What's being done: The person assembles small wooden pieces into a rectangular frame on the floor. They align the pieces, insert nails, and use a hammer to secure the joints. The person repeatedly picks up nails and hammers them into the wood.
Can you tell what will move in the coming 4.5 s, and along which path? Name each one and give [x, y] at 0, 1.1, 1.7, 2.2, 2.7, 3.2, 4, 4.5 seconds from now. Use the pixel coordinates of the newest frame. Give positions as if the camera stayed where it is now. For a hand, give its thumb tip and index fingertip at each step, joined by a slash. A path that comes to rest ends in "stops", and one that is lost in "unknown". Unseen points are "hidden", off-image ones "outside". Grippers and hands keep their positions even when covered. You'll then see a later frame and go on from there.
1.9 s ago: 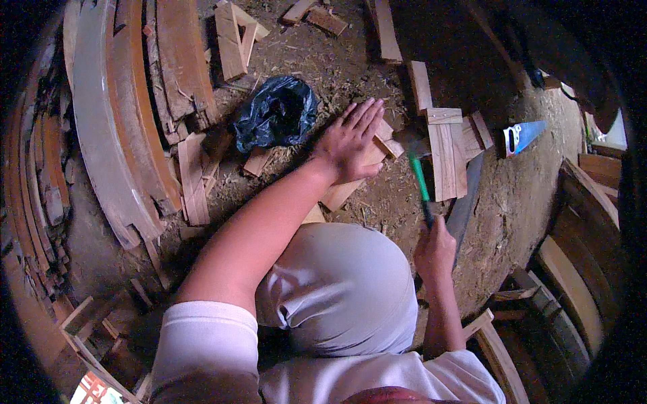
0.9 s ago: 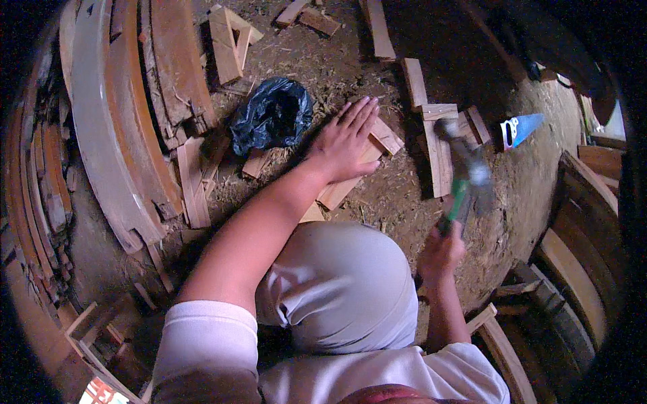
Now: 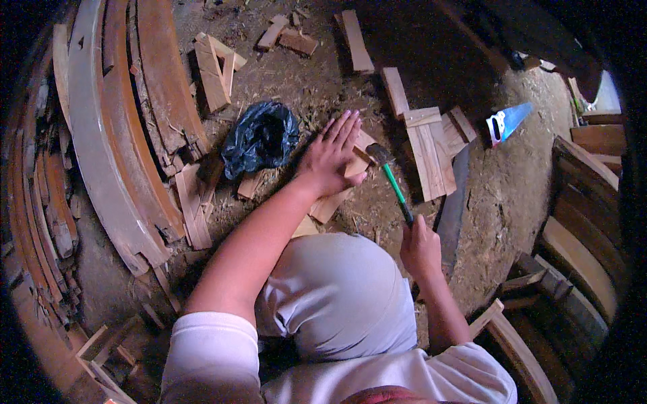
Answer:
green-handled claw hammer: [395, 188] [403, 193] [439, 184] [461, 200] [600, 251] [409, 216] [390, 205] [390, 205]
left hand: [364, 173]/[359, 119] [363, 175]/[358, 121] [362, 176]/[357, 120] [364, 176]/[360, 119] [351, 165]/[344, 121] [164, 264]/[163, 236] [177, 260]/[179, 246] [207, 271]/[202, 254]
right hand: [408, 229]/[414, 226] [408, 232]/[415, 229] [419, 225]/[425, 229] [418, 224]/[424, 226] [567, 273]/[551, 249] [418, 254]/[428, 255] [348, 281]/[375, 242] [359, 288]/[382, 249]

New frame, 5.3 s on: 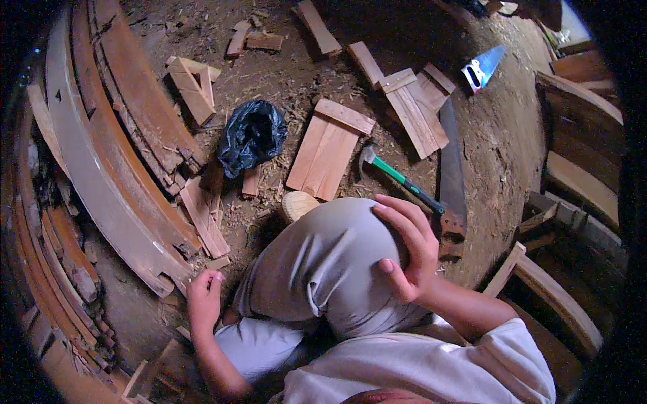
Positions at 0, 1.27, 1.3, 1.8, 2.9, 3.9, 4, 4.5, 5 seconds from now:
wooden panel with nailed cross strip: [328, 149] [328, 149] [328, 149] [328, 149] [328, 149] [319, 147] [321, 147] [312, 146] [317, 140]
left hand: [218, 275]/[219, 276] [225, 266]/[212, 264] [225, 266]/[213, 264] [213, 249]/[225, 255] [297, 164]/[269, 168] [333, 146]/[294, 95] [338, 144]/[296, 93] [326, 140]/[292, 110] [329, 130]/[285, 91]
right hand: [380, 263]/[381, 208] [356, 247]/[366, 202] [357, 247]/[367, 202] [354, 246]/[366, 201] [365, 251]/[376, 205] [357, 249]/[365, 201] stops

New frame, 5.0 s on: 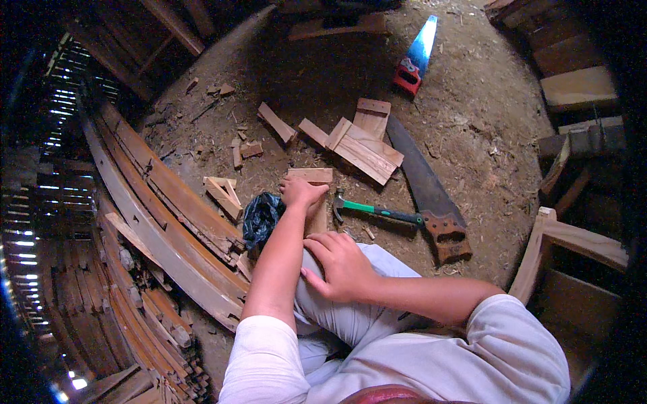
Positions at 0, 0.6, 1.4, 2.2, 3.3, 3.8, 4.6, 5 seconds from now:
green-handled claw hammer: [374, 210] [374, 210] [374, 210] [374, 210] [374, 210] [383, 204] [388, 173] [357, 166]
wooden panel with nailed cross strip: [316, 202] [311, 197] [311, 198] [309, 200] [301, 192] [309, 187] [317, 186] [317, 189]
left hand: [324, 190]/[284, 176] [293, 176]/[301, 176] [307, 189]/[295, 183] [328, 219]/[287, 194] [316, 207]/[278, 183] [325, 207]/[286, 182] [332, 203]/[296, 175] [333, 211]/[295, 176]
right hand: [308, 271]/[308, 242] [309, 274]/[306, 245] [312, 272]/[308, 245] [311, 273]/[307, 246] [312, 271]/[308, 244] [424, 224]/[417, 208] [405, 209]/[410, 203] [371, 189]/[374, 184]

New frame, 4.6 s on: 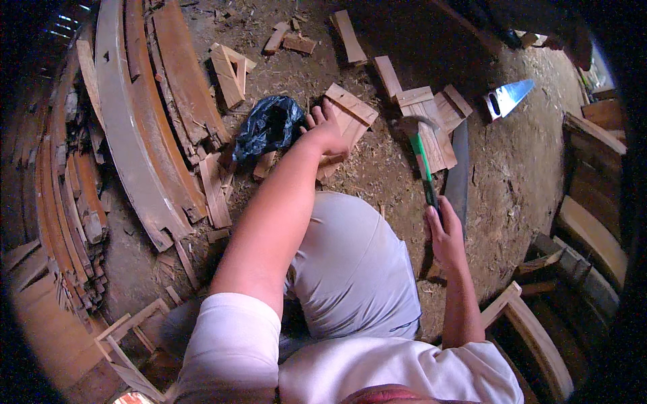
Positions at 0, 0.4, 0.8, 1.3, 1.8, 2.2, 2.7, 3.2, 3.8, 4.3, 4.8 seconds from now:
green-handled claw hammer: [424, 164] [401, 136] [400, 125] [405, 125] [389, 132] [398, 129] [406, 122] [386, 139] [418, 129] [380, 142] [416, 153]
left hand: [344, 153]/[321, 100] [342, 161]/[322, 101] [354, 160]/[322, 102] [360, 152]/[323, 102] stops
right hand: [427, 210]/[430, 206] [409, 170]/[411, 165] [411, 165]/[414, 155] [415, 165]/[416, 152] [411, 169]/[413, 157] [416, 172]/[417, 156] [416, 172]/[420, 149] [411, 178]/[413, 156] [419, 174]/[424, 152] [407, 179]/[409, 158] [423, 195]/[422, 183]

